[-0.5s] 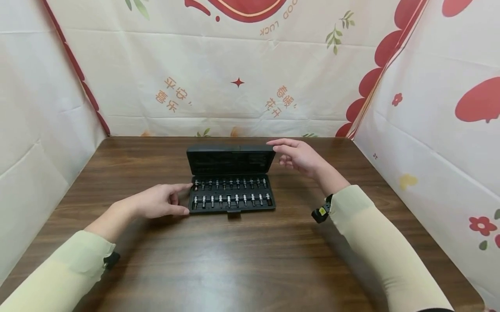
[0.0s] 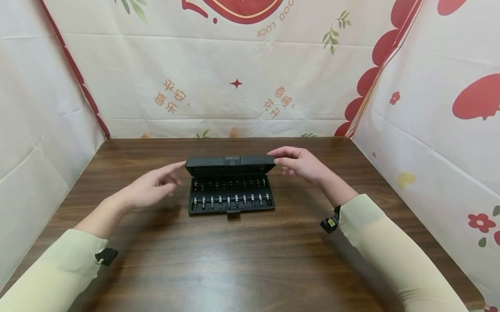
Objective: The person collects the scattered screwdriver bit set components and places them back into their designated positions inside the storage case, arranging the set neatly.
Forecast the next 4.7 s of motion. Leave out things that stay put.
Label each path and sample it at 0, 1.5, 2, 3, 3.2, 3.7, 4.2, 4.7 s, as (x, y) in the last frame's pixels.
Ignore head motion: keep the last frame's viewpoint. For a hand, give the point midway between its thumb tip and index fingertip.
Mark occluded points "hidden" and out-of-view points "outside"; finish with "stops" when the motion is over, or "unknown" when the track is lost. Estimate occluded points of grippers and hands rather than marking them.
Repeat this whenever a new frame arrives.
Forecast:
left hand: (190, 174) (202, 198) stops
right hand: (279, 158) (279, 199) (279, 200) (246, 208) (246, 206) stops

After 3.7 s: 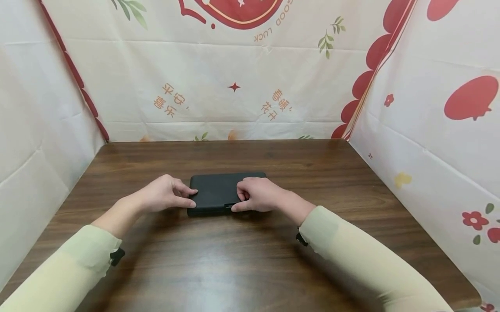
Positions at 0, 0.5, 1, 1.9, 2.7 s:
black screwdriver bit case: (229, 193) (229, 193) (229, 193) (231, 193) (240, 182)
left hand: (204, 200) (205, 201) (205, 201) (200, 200) (212, 187)
right hand: (247, 206) (247, 205) (247, 204) (278, 197) (285, 185)

